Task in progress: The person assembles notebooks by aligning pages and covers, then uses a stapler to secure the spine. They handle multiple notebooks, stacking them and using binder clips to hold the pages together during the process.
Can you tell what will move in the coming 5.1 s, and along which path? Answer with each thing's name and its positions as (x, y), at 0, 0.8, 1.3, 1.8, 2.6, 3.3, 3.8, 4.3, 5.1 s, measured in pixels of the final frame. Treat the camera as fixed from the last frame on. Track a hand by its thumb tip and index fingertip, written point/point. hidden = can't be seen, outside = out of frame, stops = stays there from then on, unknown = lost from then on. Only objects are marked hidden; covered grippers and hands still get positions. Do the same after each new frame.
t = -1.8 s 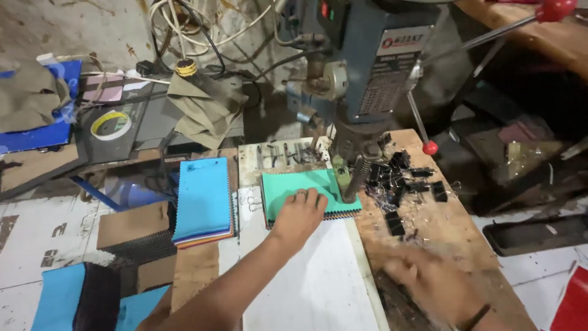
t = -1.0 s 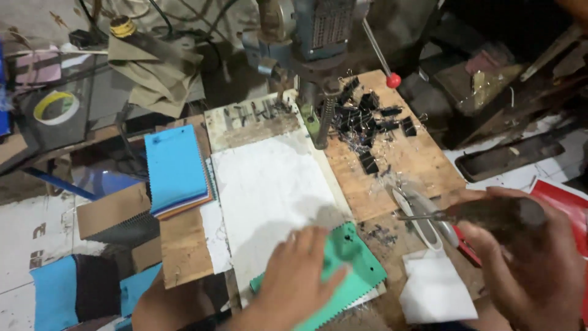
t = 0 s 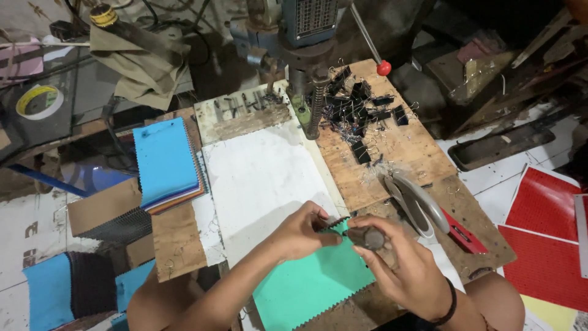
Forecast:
fabric swatch stack with green and blue faces: (312, 280) (317, 279) (324, 273) (296, 233) (296, 247) (310, 240) (312, 234) (239, 233) (154, 153)
brown-handled screwdriver: (360, 236) (360, 222) (360, 216) stops
left hand: (342, 239)/(328, 223) (340, 247)/(326, 224) (300, 288)/(300, 232) (275, 273)/(280, 265) (250, 276)/(248, 270) (273, 277)/(270, 264) (259, 260)/(264, 260) (220, 247)/(218, 218) (130, 163)/(123, 158)
right hand: (358, 250)/(359, 221) (353, 217)/(349, 191) (352, 237)/(334, 215) (345, 235)/(346, 225) (354, 234)/(355, 217) (343, 266)/(352, 243) (357, 257)/(353, 244) unknown

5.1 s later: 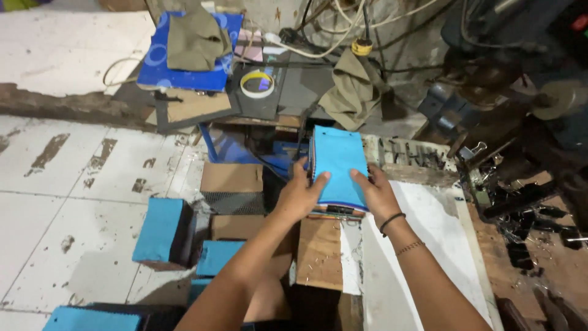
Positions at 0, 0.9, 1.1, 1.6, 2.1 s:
left hand: (331, 172)/(307, 159) (325, 173)/(311, 161) (324, 178)/(307, 163) (320, 188)/(315, 164) (331, 207)/(338, 192)
right hand: (350, 167)/(364, 165) (358, 166)/(370, 167) (357, 175)/(367, 168) (366, 189)/(378, 178) (337, 215)/(325, 232)

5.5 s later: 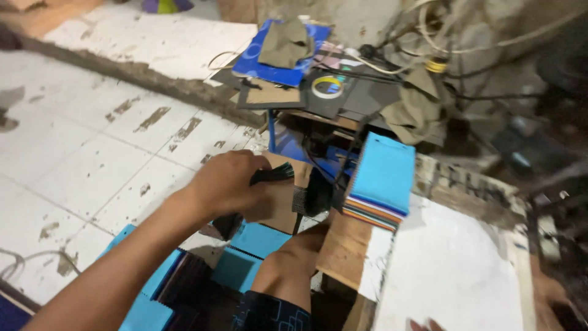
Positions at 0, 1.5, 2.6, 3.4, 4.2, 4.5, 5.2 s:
tan fabric swatch stack: (271, 198) outside outside outside outside outside outside
left hand: (266, 185)/(267, 171) outside outside (417, 292)/(417, 268) outside outside (424, 301)/(423, 284)
right hand: (395, 324)/(407, 304) outside outside outside outside outside outside

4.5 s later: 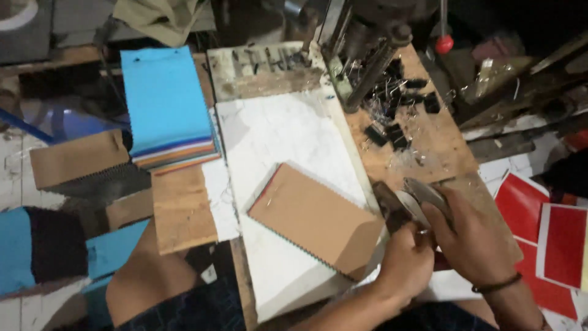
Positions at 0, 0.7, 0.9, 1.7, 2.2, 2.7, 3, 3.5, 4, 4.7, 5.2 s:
tan fabric swatch stack: (317, 221) (318, 222) (318, 220) (322, 203) (325, 205) (323, 209) (326, 207) (328, 206) (330, 212) stops
grey plier stapler: (424, 207) (345, 216) (284, 210) (275, 201) (271, 201) (271, 204) (275, 209) (281, 220) (289, 213) (266, 201) (268, 198)
left hand: (430, 231)/(440, 235) (259, 208)/(257, 189) (253, 203)/(254, 191) (254, 203)/(256, 198) (251, 201)/(252, 197) (254, 202)/(256, 199) (257, 204)/(258, 202) (257, 202)/(259, 202) (257, 202)/(259, 201) (255, 202)/(255, 202) (255, 200)/(252, 205)
right hand: (429, 208)/(437, 193) (351, 234)/(339, 195) (298, 224)/(281, 188) (292, 224)/(277, 188) (302, 212)/(275, 211) (289, 223)/(272, 201) (295, 223)/(280, 203) (302, 224)/(290, 202) (297, 216)/(285, 190) (287, 210)/(273, 188) (288, 210)/(277, 190)

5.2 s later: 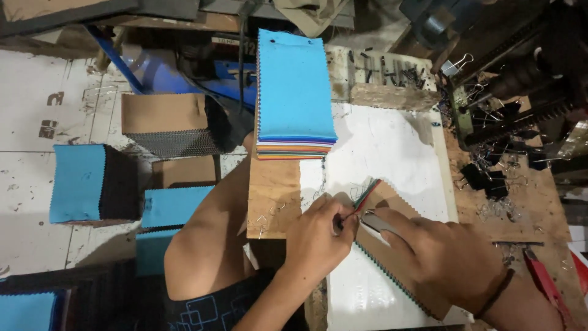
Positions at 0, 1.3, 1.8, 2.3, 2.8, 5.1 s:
tan fabric swatch stack: (409, 244) (410, 236) (412, 246) (387, 213) (388, 215) (385, 184)
grey plier stapler: (381, 225) (373, 232) (488, 222) (525, 255) (537, 266) (537, 266)
left hand: (352, 217)/(346, 221) (347, 219)/(346, 220) (375, 252)/(374, 230) (376, 213)/(394, 191) (378, 290)/(389, 270) (149, 198)/(150, 197)
right hand: (390, 240)/(377, 213) (388, 246)/(388, 216) (529, 221)/(514, 199) (538, 266)/(545, 248) (431, 283)/(434, 267) unknown

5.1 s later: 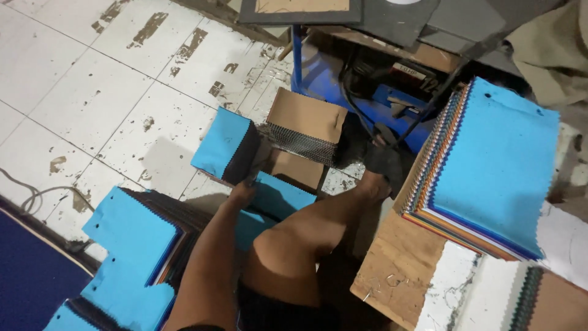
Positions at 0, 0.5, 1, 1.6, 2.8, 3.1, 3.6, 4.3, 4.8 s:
blue fabric swatch stack: (280, 196) (286, 197) (303, 218) outside outside outside outside outside outside
left hand: (257, 182)/(257, 181) (268, 185)/(265, 184) (299, 215)/(296, 201) unknown

